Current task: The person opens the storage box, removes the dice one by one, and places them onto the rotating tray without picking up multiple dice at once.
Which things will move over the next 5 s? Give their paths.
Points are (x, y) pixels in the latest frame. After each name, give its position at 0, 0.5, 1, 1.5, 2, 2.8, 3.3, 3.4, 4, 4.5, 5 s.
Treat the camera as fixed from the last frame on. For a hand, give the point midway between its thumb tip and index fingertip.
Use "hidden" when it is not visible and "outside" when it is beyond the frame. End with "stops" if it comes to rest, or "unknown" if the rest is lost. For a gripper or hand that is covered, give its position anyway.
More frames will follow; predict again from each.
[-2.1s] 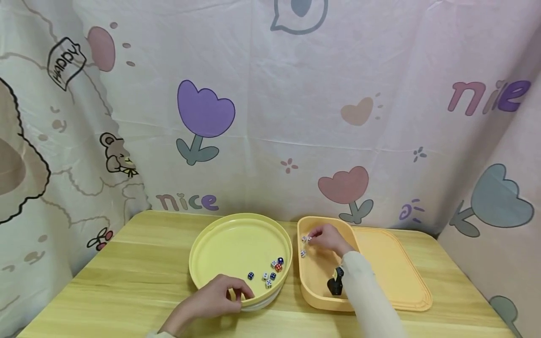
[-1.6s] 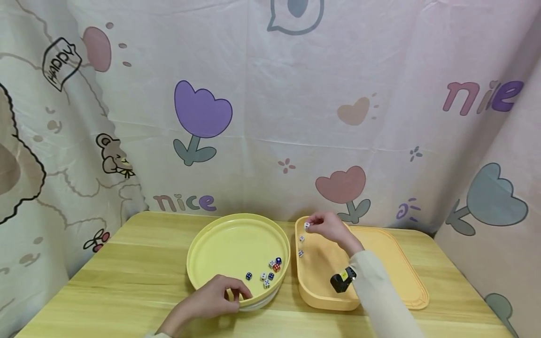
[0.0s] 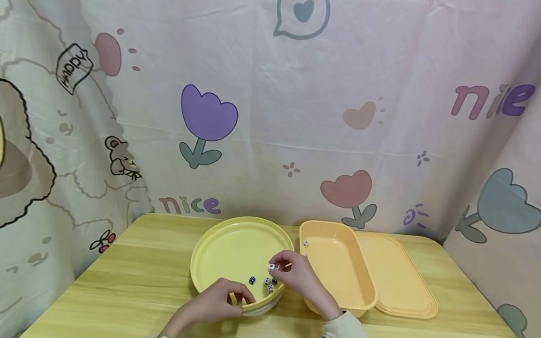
white die: (271, 267) (264, 272) (263, 272) (261, 295) stops
right hand: (264, 272) (258, 277) (257, 276) (258, 272) (262, 265) (301, 233) (305, 255) (305, 256) (301, 261) stops

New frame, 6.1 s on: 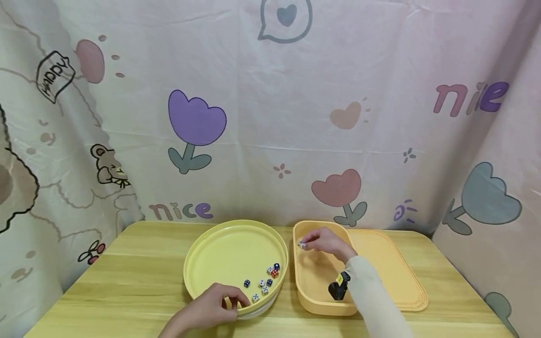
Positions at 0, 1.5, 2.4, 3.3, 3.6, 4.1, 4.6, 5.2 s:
white die: (303, 246) (269, 240) (267, 264) stops
right hand: (298, 249) (262, 244) (269, 237) (296, 235) (296, 243) (295, 249) (295, 250) (296, 245)

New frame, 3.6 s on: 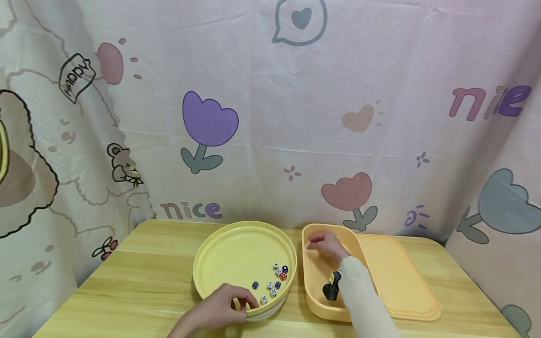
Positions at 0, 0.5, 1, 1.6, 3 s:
white die: (309, 247) (309, 247) (308, 247) (309, 242) (286, 243)
right hand: (304, 246) (304, 252) (304, 252) (305, 247) (281, 248)

